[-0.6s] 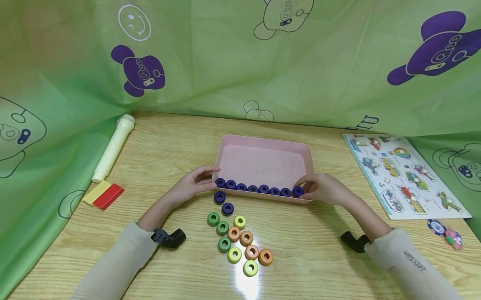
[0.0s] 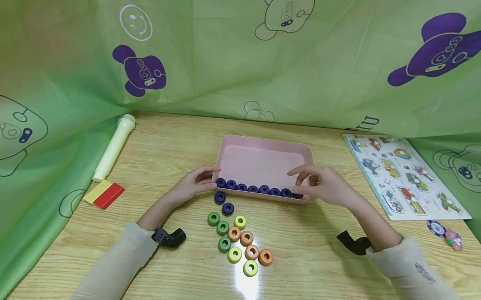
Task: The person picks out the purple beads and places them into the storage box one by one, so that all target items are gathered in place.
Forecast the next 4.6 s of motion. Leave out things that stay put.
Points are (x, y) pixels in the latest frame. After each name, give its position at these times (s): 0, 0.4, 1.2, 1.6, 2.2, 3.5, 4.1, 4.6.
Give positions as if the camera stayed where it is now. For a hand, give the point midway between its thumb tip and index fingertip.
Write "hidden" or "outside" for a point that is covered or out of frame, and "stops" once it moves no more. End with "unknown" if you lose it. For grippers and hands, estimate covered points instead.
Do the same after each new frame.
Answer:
purple ring bead: (228, 208) (228, 208) (226, 209) (226, 212) (253, 176) (249, 180) stops
right hand: (296, 184) (257, 204) (231, 210) (230, 215) (257, 180) (258, 175) (234, 199) (224, 203)

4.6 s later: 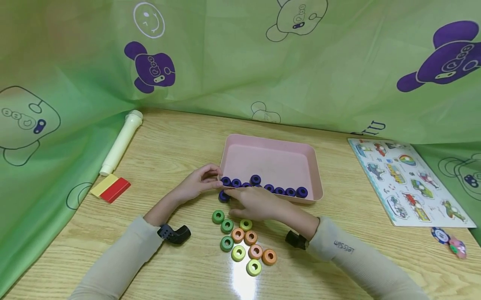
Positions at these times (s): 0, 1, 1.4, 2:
purple ring bead: (224, 197) (233, 212) (261, 195) hidden
right hand: (230, 202) (237, 215) (265, 198) unknown

